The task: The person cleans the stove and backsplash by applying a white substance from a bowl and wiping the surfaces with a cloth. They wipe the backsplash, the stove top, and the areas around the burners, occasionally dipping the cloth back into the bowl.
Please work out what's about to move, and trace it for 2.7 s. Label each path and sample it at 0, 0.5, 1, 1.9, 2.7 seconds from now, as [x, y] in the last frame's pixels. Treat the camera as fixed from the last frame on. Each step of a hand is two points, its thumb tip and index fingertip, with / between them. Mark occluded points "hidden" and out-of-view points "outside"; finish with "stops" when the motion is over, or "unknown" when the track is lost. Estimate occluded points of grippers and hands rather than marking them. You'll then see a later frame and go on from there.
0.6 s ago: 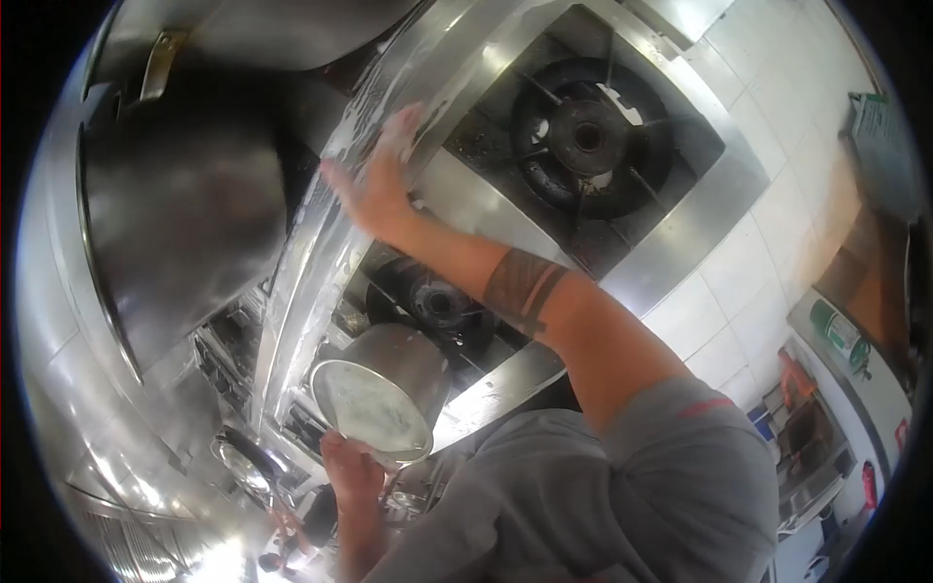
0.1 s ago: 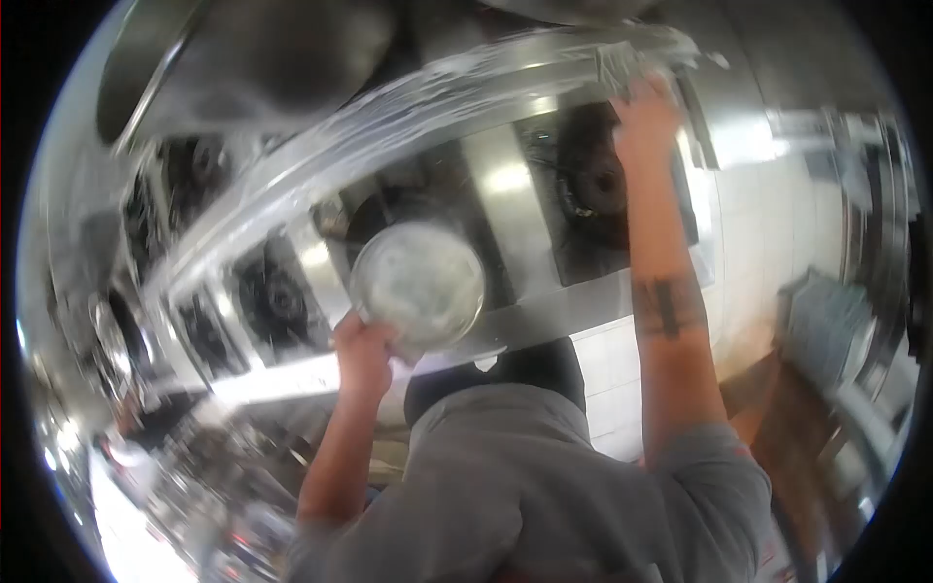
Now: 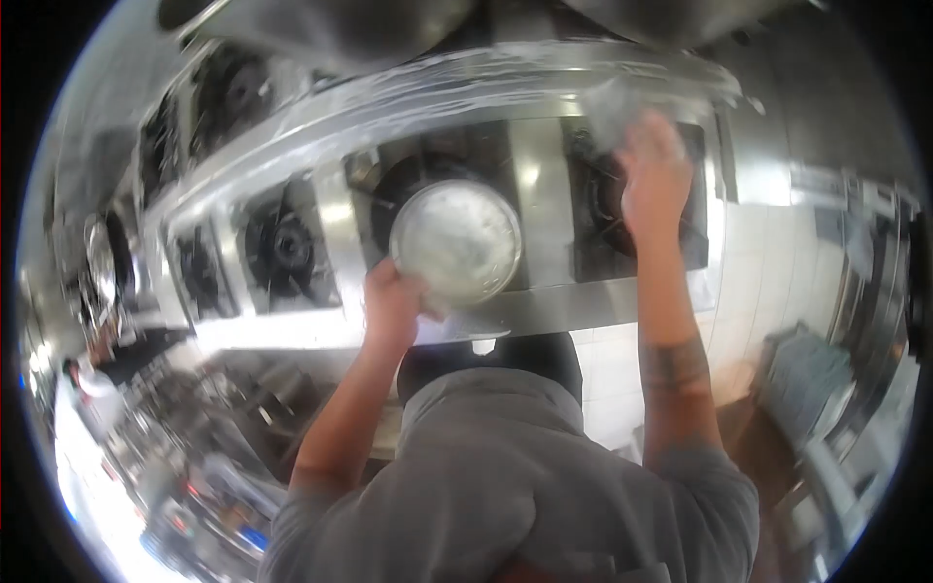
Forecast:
small steel pot: [455, 243] [395, 323] [369, 393] [337, 369] [330, 377]
soapy grey-white cloth: [620, 112] [383, 318] [352, 394] [339, 367] [320, 362]
left hand: [424, 279]/[429, 261] [383, 354]/[386, 337] [365, 410]/[368, 396] [341, 386]/[342, 376] [330, 384]/[320, 383]
right hand: [625, 136]/[630, 115] [402, 329]/[375, 297] [370, 396]/[357, 384] [350, 371]/[325, 355] [312, 369]/[301, 337]

